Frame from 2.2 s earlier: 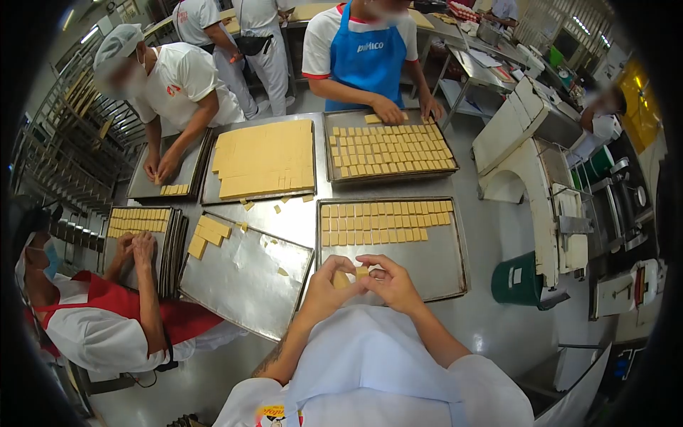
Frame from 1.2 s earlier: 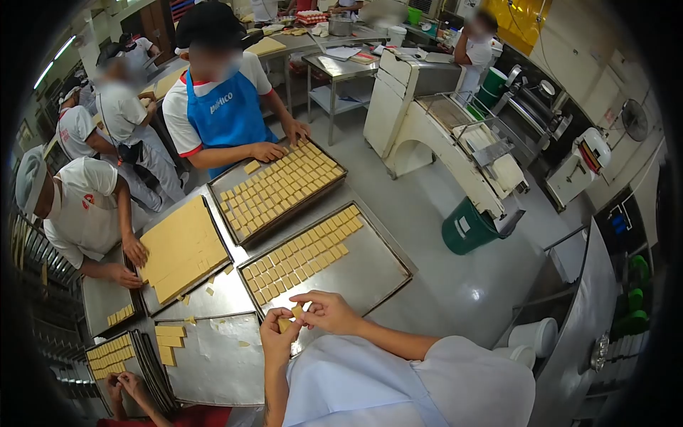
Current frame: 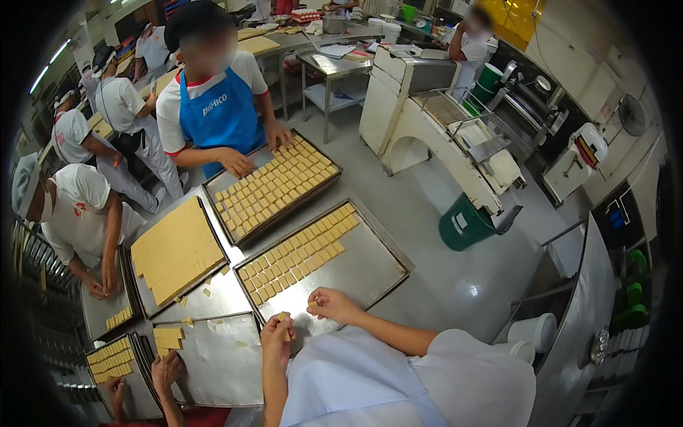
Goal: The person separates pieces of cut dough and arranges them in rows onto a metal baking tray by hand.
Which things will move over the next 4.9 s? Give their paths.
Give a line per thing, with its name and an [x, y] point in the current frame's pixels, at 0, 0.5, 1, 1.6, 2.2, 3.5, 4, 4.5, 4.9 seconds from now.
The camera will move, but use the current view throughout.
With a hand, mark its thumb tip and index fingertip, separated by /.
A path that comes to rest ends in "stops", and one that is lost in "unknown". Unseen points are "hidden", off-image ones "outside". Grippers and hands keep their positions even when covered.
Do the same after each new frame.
small stack of yellow dough pieces: [282, 319] [289, 323] [295, 323] [284, 337] [285, 338] [282, 327] stops
small yellow dough rectangle: [313, 304] [305, 309] [306, 309] [359, 238] [346, 244] stops
left hand: [288, 319]/[287, 315] [300, 319]/[298, 314] [310, 320]/[305, 316] [281, 328]/[284, 318] [285, 333]/[284, 320] [274, 320]/[283, 315] [275, 331]/[275, 320] [277, 328]/[276, 319] [278, 326]/[277, 317]
right hand: [308, 309]/[310, 303] [304, 312]/[300, 304] [304, 313]/[300, 307] [360, 238]/[360, 231] [350, 248]/[347, 239] [352, 252]/[349, 243] [364, 240]/[362, 235] [360, 243]/[358, 237] [361, 244]/[357, 238]

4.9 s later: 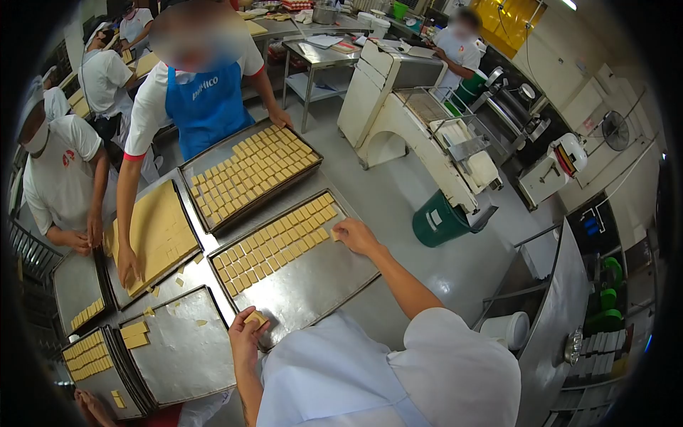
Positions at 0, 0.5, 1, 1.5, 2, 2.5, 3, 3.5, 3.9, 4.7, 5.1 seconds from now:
small stack of yellow dough pieces: [256, 319] [260, 316] [266, 318] [267, 317] [281, 307] [297, 297] [348, 259] [370, 247] [347, 254] [301, 280] [307, 273]
small yellow dough rectangle: hidden hidden hidden hidden hidden [310, 298] [362, 252] [385, 241] [365, 246] [317, 267] [326, 261]
left hand: [255, 319]/[253, 309] [259, 318]/[257, 307] [265, 320]/[265, 307] [266, 319]/[266, 306] [286, 309]/[279, 301] [302, 298]/[298, 288] [363, 259]/[355, 259] [383, 247]/[376, 243] [362, 251]/[354, 249] [316, 273]/[306, 273] [322, 267]/[314, 266]
right hand: [340, 235]/[336, 229] [344, 229]/[338, 223] [342, 237]/[336, 231] [338, 237]/[334, 229] [285, 308]/[281, 299] [306, 290]/[301, 289] [366, 251]/[355, 249] [385, 242]/[377, 239] [365, 247]/[357, 244] [319, 269]/[310, 266] [327, 263]/[316, 254]

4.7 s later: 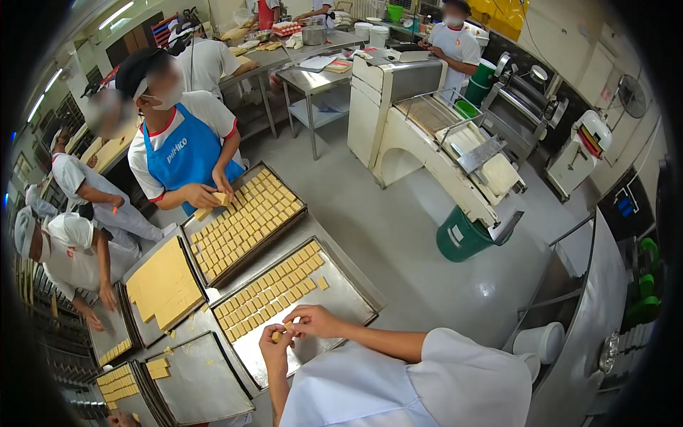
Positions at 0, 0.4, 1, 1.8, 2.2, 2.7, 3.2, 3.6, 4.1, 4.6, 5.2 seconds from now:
small stack of yellow dough pieces: [276, 336] [282, 330] [289, 333] [287, 338] [287, 339] [286, 340] [289, 337] [296, 324] [289, 335] [285, 339] [290, 334]
small yellow dough rectangle: [289, 326] [298, 320] [334, 273] hidden hidden [325, 275] stops
small yellow dough rectangle: hidden hidden hidden hidden hidden hidden hidden [305, 316] [328, 269] stops
left hand: [291, 330]/[283, 329] [295, 325]/[289, 323] [290, 328]/[291, 324] [288, 333]/[291, 331] [289, 332]/[292, 331] [287, 333]/[291, 332] [296, 336]/[293, 326] [308, 323]/[291, 303] [299, 328]/[291, 318] [293, 332]/[289, 324] [293, 336]/[287, 319]
right hand: [292, 327]/[286, 322] [300, 321]/[291, 312] [332, 272]/[331, 267] [322, 287]/[318, 282] [320, 283]/[317, 280] [329, 277]/[327, 270] [326, 276]/[323, 271] [310, 315]/[303, 306] [329, 267]/[328, 263] [332, 273]/[326, 263] [320, 284]/[313, 273]

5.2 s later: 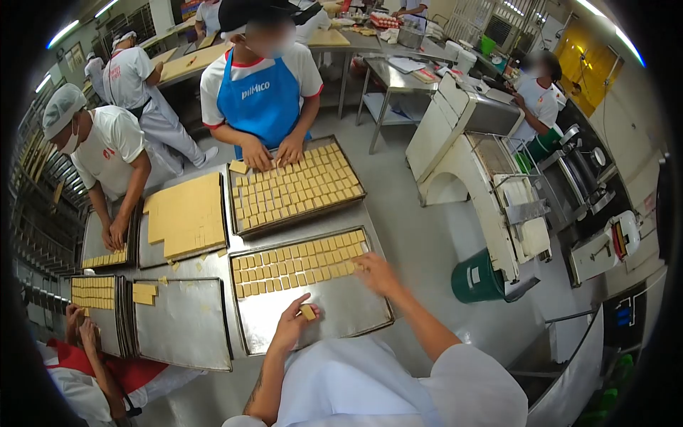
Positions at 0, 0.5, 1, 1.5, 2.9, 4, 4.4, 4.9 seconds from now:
small yellow dough rectangle: hidden hidden hidden hidden [289, 308] [249, 302] stops
left hand: [311, 315]/[311, 296] [313, 312]/[311, 297] [314, 310]/[308, 291] [312, 310]/[308, 291] [238, 319]/[235, 313] [239, 312]/[237, 307] [239, 312]/[237, 306] [211, 307]/[207, 300]
right hand: [356, 274]/[353, 261] [318, 304]/[314, 294] [317, 304]/[313, 294] [316, 305]/[311, 292] [286, 313]/[287, 305] [250, 310]/[250, 304] [251, 310]/[249, 303] [257, 311]/[257, 305]

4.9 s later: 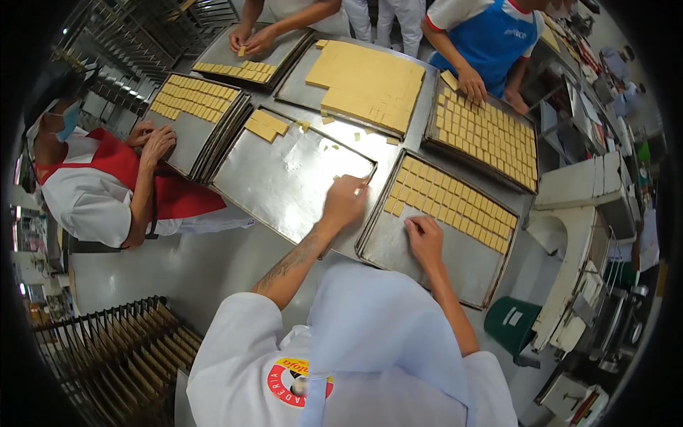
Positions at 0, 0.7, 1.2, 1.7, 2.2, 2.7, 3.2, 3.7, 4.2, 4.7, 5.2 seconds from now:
strip of cut yellow dough: [260, 129] [266, 130] [275, 138] [270, 142] [286, 164] [303, 189] [323, 216] [325, 219] [328, 223] [320, 227] [376, 229]
left hand: [365, 189]/[366, 180] [276, 140]/[253, 110] [278, 146]/[268, 109] [278, 156]/[266, 117] [274, 171]/[268, 127] [329, 223]/[315, 176] [314, 205]/[311, 191] [316, 210]/[312, 200] [329, 231]/[326, 211] [323, 234]/[316, 219] [380, 234]/[386, 220]
right hand: [409, 225]/[411, 219] [456, 242]/[458, 234] [442, 233]/[443, 223] [448, 240]/[453, 230] [456, 242]/[462, 231] [451, 237]/[456, 224] [431, 242]/[434, 226] [414, 237]/[412, 223] [336, 233]/[343, 223] [326, 232]/[331, 217] [389, 232]/[389, 221]

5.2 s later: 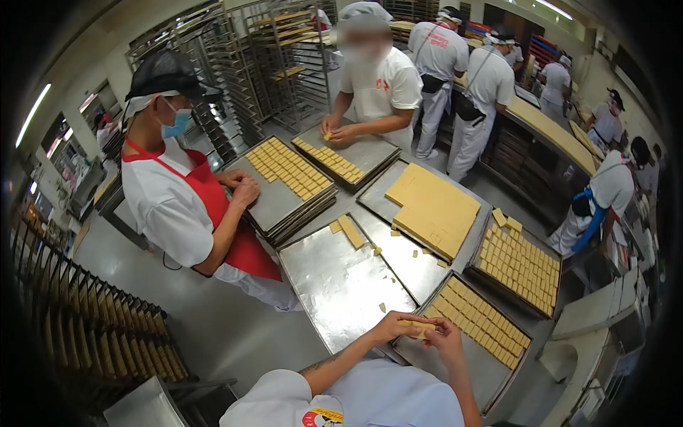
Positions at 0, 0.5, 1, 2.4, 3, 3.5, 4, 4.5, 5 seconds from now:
strip of cut yellow dough: [417, 327] [432, 341] [421, 338] [430, 337] [434, 338] [433, 340] [429, 333] [413, 331] [414, 331]
small yellow dough rectangle: hidden hidden [443, 345] [448, 338] [451, 339] [450, 340] [461, 342] [442, 323] [443, 320]
left hand: [420, 331]/[426, 322] [433, 344]/[437, 338] [425, 325]/[432, 327] [442, 342]/[441, 338] [447, 345]/[444, 338] [446, 347]/[443, 339] [439, 332]/[437, 324] [419, 328]/[416, 323] [421, 330]/[416, 325]
right hand: [428, 330]/[428, 322] [438, 347]/[442, 339] [442, 346]/[446, 336] [450, 342]/[452, 331] [453, 344]/[454, 333] [451, 344]/[453, 334] [466, 337]/[469, 331] [442, 325]/[447, 320] [440, 327]/[446, 320]

